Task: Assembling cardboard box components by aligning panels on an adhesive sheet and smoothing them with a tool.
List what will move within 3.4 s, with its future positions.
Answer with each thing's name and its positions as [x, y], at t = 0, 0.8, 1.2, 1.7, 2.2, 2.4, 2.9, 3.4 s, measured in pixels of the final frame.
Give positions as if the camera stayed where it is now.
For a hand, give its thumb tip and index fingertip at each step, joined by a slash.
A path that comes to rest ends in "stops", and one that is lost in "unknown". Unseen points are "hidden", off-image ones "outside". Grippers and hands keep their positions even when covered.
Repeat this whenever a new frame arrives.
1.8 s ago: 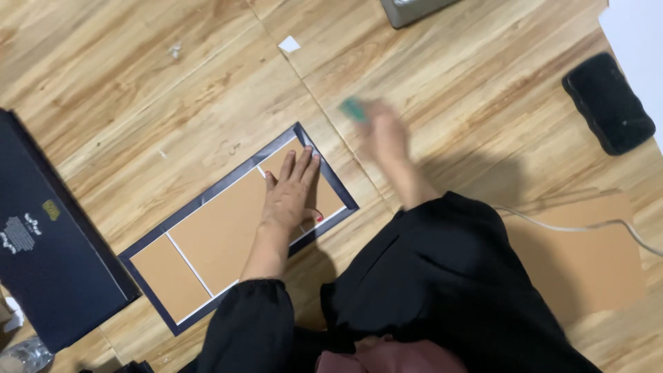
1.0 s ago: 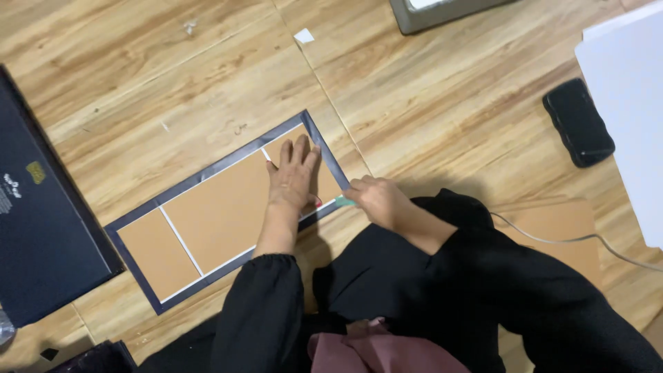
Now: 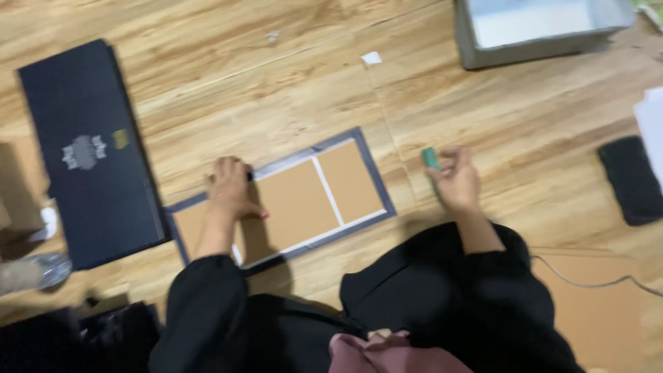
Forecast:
navy box cover with cardboard lining: [282, 205] [41, 160] [69, 162] [94, 151] [95, 147] [96, 146] [103, 155] [103, 155]
left hand: [265, 219]/[249, 171] [161, 178]/[124, 130] [160, 208]/[111, 227] [137, 241]/[110, 257] [135, 242]/[106, 256] [138, 237]/[111, 254] [151, 245]/[150, 248] [162, 265]/[154, 253]
right hand: [427, 172]/[442, 155] [434, 162]/[444, 148] [427, 168]/[439, 151] [426, 164]/[440, 149] [428, 164]/[441, 150] [426, 164]/[439, 148] [645, 157]/[586, 116] [606, 203]/[542, 161]

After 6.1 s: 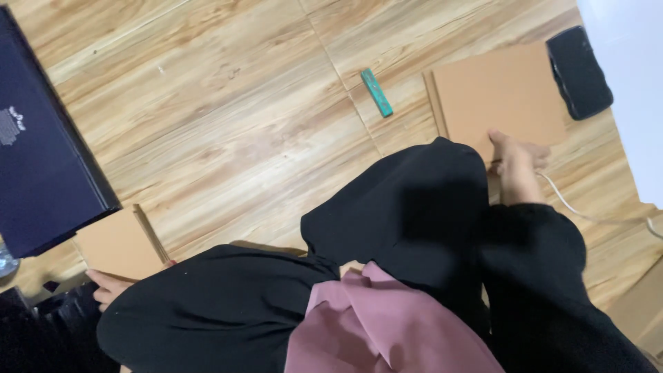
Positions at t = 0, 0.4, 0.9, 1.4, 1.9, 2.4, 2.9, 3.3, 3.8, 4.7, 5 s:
stack of large square cardboard panels: [495, 102] [490, 94] [483, 95] [486, 93] [467, 51] [460, 47] stops
stack of narrow cardboard panels: [121, 246] [117, 246] [109, 256] [99, 261] [23, 185] [493, 79] [548, 159] [515, 131] stops
left hand: [131, 304]/[52, 310] [171, 266]/[82, 274] [144, 280]/[87, 272] [101, 290]/[80, 260] [61, 224]/[19, 181] [479, 174]/[409, 58] [265, 185]/[232, 158] [260, 200]/[226, 175] [265, 195]/[233, 168] outside outside
right hand: [490, 132]/[544, 152] [497, 113]/[540, 143] [553, 111]/[611, 114] [492, 109]/[515, 138] [465, 78]/[505, 99] [508, 72]/[498, 48] [562, 157]/[577, 154] [474, 81]/[515, 64] [415, 93]/[449, 46] [412, 170]/[430, 152] [402, 157]/[428, 136]

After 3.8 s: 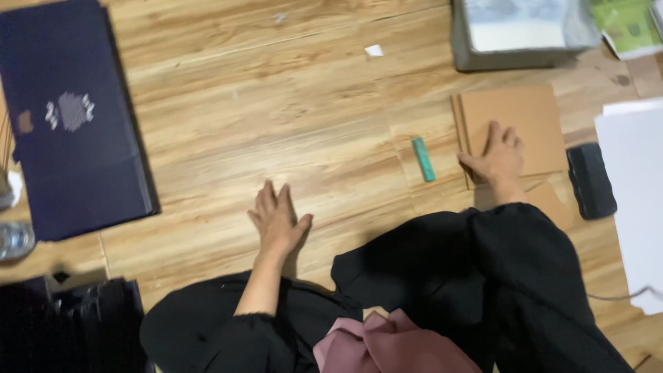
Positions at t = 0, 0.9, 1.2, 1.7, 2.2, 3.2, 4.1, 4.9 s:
left hand: [311, 219]/[285, 187] outside outside outside outside [217, 222]/[201, 202] [212, 202]/[180, 184] [220, 205]/[193, 187]
right hand: [459, 156]/[495, 124] [443, 223]/[460, 210] [447, 211]/[472, 197] [428, 206]/[463, 181] [428, 190]/[433, 184] [416, 136]/[421, 132] [513, 103]/[476, 93] [500, 98]/[463, 89]

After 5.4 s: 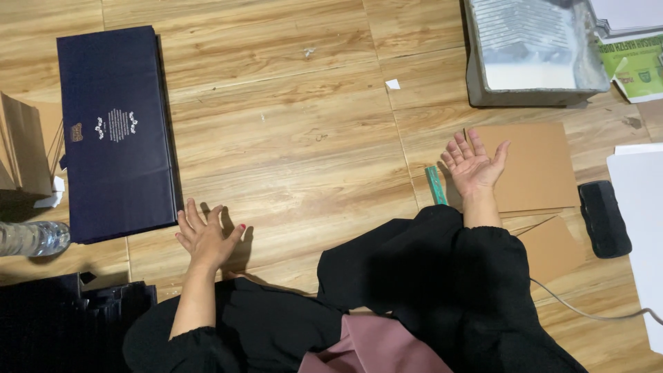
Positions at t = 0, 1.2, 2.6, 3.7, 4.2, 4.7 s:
navy box cover with cardboard lining: [116, 131] [115, 130] [242, 123] [121, 128] [103, 117] [105, 116]
left hand: [243, 228]/[219, 209] [182, 201]/[131, 192] [195, 197]/[188, 196] [110, 210]/[102, 217] [97, 201]/[60, 204] [101, 199]/[64, 211]
right hand: [509, 143]/[472, 133] [486, 133]/[452, 129] [444, 138]/[425, 142] [415, 146]/[409, 148] [408, 154]/[406, 152] [409, 154]/[409, 152]

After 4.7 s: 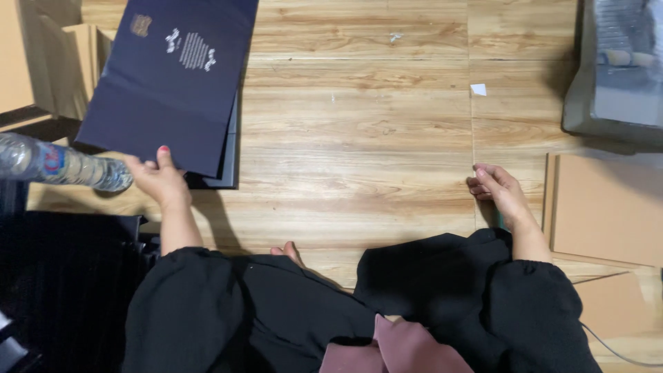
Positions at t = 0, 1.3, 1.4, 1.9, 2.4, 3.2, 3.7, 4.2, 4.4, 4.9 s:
navy box cover with cardboard lining: [178, 67] [197, 89] stops
white adhesive sheet: hidden [402, 120] [391, 137] [384, 147] [382, 159] [305, 148] stops
single square cardboard panel: hidden hidden hidden hidden [612, 208] [625, 209] [502, 121] [402, 163] [386, 160] [381, 147]
left hand: [163, 149]/[128, 154] [329, 182]/[317, 177] [311, 192]/[296, 181] [301, 191]/[278, 162] [284, 183]/[270, 142] [280, 171]/[261, 149] [371, 179]/[367, 164] [344, 183]/[341, 170] [327, 178]/[322, 167] [326, 167]/[328, 158]
right hand: [480, 170]/[478, 167] [378, 199]/[379, 200] [410, 189]/[399, 191] [531, 172]/[559, 166] [546, 215]/[597, 220] [590, 227]/[606, 218] [599, 153]/[609, 140] [469, 178]/[476, 165] [448, 176]/[455, 163] [433, 167]/[437, 160]

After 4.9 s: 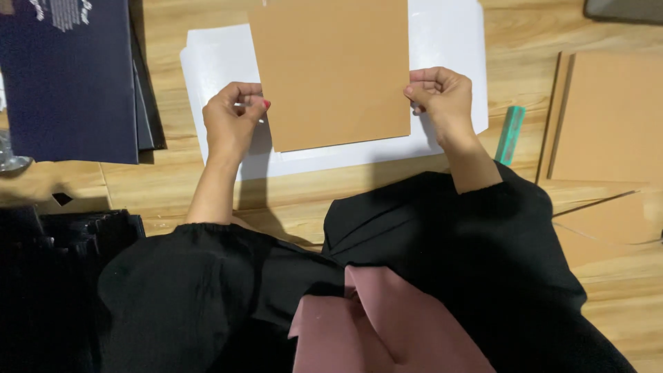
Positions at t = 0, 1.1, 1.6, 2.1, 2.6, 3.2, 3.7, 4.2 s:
single square cardboard panel: [334, 67] [330, 86] [329, 84] [330, 86] [332, 87] stops
left hand: [263, 105]/[263, 92] [267, 120]/[267, 107] [266, 120]/[267, 104] [265, 121]/[262, 103] [268, 121]/[265, 104] stops
right hand: [405, 88]/[410, 77] [400, 102]/[403, 92] [400, 101]/[402, 92] [399, 105]/[401, 93] stops

